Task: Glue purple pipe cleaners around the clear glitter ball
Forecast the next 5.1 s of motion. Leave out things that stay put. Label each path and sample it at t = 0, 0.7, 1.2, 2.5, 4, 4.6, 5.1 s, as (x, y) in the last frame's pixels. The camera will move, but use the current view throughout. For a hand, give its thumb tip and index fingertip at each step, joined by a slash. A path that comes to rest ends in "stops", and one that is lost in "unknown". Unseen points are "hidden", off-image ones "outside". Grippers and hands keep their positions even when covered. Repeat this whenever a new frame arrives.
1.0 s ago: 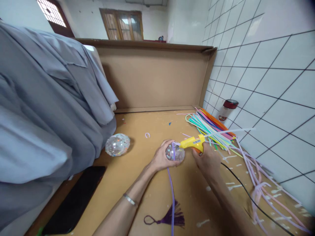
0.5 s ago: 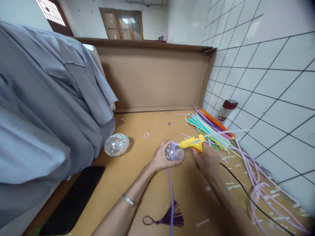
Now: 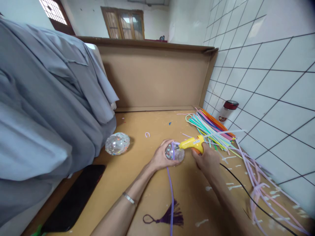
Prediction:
yellow hot glue gun: (193, 143) (194, 143) (194, 143) (200, 147) (202, 150) stops
right hand: (194, 149)/(198, 150) (194, 149)/(198, 149) (194, 149)/(198, 150) (199, 149)/(206, 152) (176, 147)/(172, 149) (178, 150)/(172, 150) (177, 151)/(172, 152)

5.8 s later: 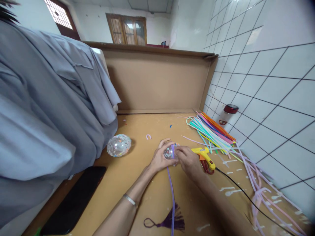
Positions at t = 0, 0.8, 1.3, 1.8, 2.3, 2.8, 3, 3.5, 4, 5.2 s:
clear glitter ball: (172, 153) (173, 155) (174, 153) (173, 152) (175, 154) (178, 157) (177, 156) (176, 156) (173, 151) (171, 149)
yellow hot glue gun: (203, 153) (203, 153) (203, 153) (203, 153) (203, 153) (203, 153) (203, 153) (203, 153) (203, 153) (189, 132)
left hand: (179, 162)/(175, 144) (179, 167)/(176, 145) (178, 164)/(175, 143) (179, 162)/(173, 142) (178, 167)/(173, 142) (180, 171)/(180, 145) (180, 171)/(179, 144) (180, 170)/(179, 145) (178, 162)/(173, 141) (176, 159)/(168, 139)
right hand: (179, 154)/(173, 154) (178, 154)/(173, 153) (181, 151)/(177, 146) (179, 159)/(175, 144) (176, 160)/(176, 143) (184, 149)/(181, 152) (183, 150)/(180, 154) (180, 153)/(179, 157) (189, 146)/(189, 148) (190, 136)/(193, 134)

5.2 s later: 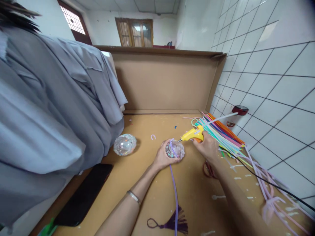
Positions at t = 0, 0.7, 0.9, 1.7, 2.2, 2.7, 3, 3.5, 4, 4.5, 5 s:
clear glitter ball: (175, 151) (176, 153) (176, 153) (176, 153) (176, 153) stops
yellow hot glue gun: (194, 134) (189, 138) (189, 137) (189, 137) (190, 137) (190, 137) (192, 137) (197, 142) (207, 152) stops
purple pipe cleaner: (173, 148) (174, 150) (174, 150) (175, 150) (175, 150) (175, 150) (175, 151) (176, 151) (179, 152) stops
left hand: (180, 160)/(172, 140) (181, 162)/(175, 142) (181, 162)/(175, 142) (181, 162)/(175, 142) (181, 163)/(175, 142) (182, 165)/(176, 142) (181, 165)/(177, 142) (181, 165)/(177, 143) (182, 168)/(179, 145) (182, 169)/(175, 140) (182, 169)/(176, 144)
right hand: (195, 138)/(198, 136) (193, 142)/(196, 140) (192, 142)/(196, 140) (193, 142)/(197, 142) (193, 142)/(196, 142) (193, 142)/(197, 142) (193, 142)/(198, 142) (198, 146)/(202, 146) (183, 150)/(179, 148) (181, 149)/(180, 153) (182, 150)/(181, 153)

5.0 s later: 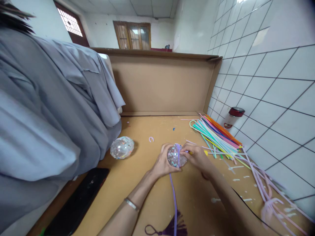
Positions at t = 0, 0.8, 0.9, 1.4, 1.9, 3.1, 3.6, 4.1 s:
clear glitter ball: (177, 156) (177, 157) (177, 157) (177, 157) (172, 149) (174, 154) (174, 154) (171, 150)
purple pipe cleaner: (179, 153) (179, 152) (178, 152) (179, 153) (178, 146) (176, 149) (177, 150) (176, 147)
left hand: (181, 172)/(174, 146) (180, 167)/(174, 146) (179, 164)/(174, 146) (177, 159)/(175, 146) (179, 159)/(169, 140) (174, 151)/(169, 144) (174, 150)/(169, 144) (176, 153)/(167, 142)
right hand: (180, 152)/(180, 155) (183, 147)/(180, 148) (183, 147)/(180, 147) (183, 146)/(181, 147) (183, 148)/(180, 147) (180, 150)/(179, 150) (180, 150)/(180, 150) (182, 149)/(181, 148)

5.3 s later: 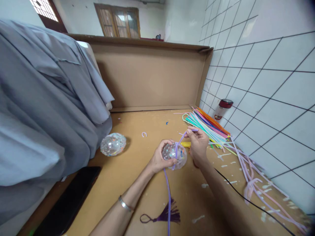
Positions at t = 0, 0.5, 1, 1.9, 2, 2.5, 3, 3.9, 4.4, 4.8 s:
clear glitter ball: (174, 155) (176, 159) (168, 154) (166, 144) (167, 144) (167, 140) (164, 144) (169, 151) (174, 152) (179, 157)
purple pipe cleaner: (178, 145) (180, 146) (176, 140) (168, 134) (170, 133) (169, 130) (170, 137) (175, 141) (180, 141) (182, 143)
left hand: (177, 162)/(172, 146) (180, 167)/(175, 148) (155, 144)/(168, 138) (171, 153)/(162, 135) (172, 154)/(165, 137) (168, 148)/(158, 128) (171, 148)/(163, 133) (177, 155)/(170, 141) (180, 161)/(172, 141) (186, 170)/(181, 148)
right hand: (188, 129)/(188, 128) (196, 125)/(196, 126) (195, 127)/(196, 127) (177, 132)/(171, 135) (175, 138)/(172, 132) (166, 154)/(173, 127) (168, 146)/(166, 138) (175, 143)/(173, 147) (179, 136)/(182, 140) (189, 129)/(192, 132)

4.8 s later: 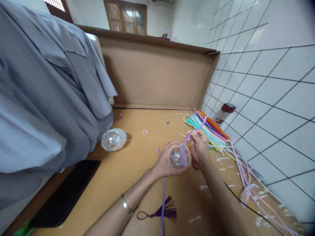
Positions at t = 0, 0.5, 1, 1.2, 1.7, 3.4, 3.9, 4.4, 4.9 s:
clear glitter ball: (180, 157) (177, 154) (172, 148) (169, 146) (171, 146) (169, 145) (175, 149) (175, 149) (170, 144)
purple pipe cleaner: (184, 144) (180, 139) (182, 139) (179, 137) (179, 133) (182, 132) (190, 129) (189, 129) (194, 126)
left hand: (186, 170)/(182, 149) (183, 165)/(176, 145) (180, 157)/(166, 135) (179, 154)/(167, 135) (178, 156)/(171, 138) (178, 150)/(168, 136) (181, 157)/(172, 138) (181, 160)/(174, 138) (177, 152)/(166, 134)
right hand: (192, 130)/(195, 134) (179, 144)/(176, 141) (177, 144)/(173, 145) (175, 145)/(171, 147) (178, 142)/(176, 146) (177, 142)/(175, 145) (184, 136)/(184, 140) (185, 134)/(187, 138) (185, 133)/(184, 135)

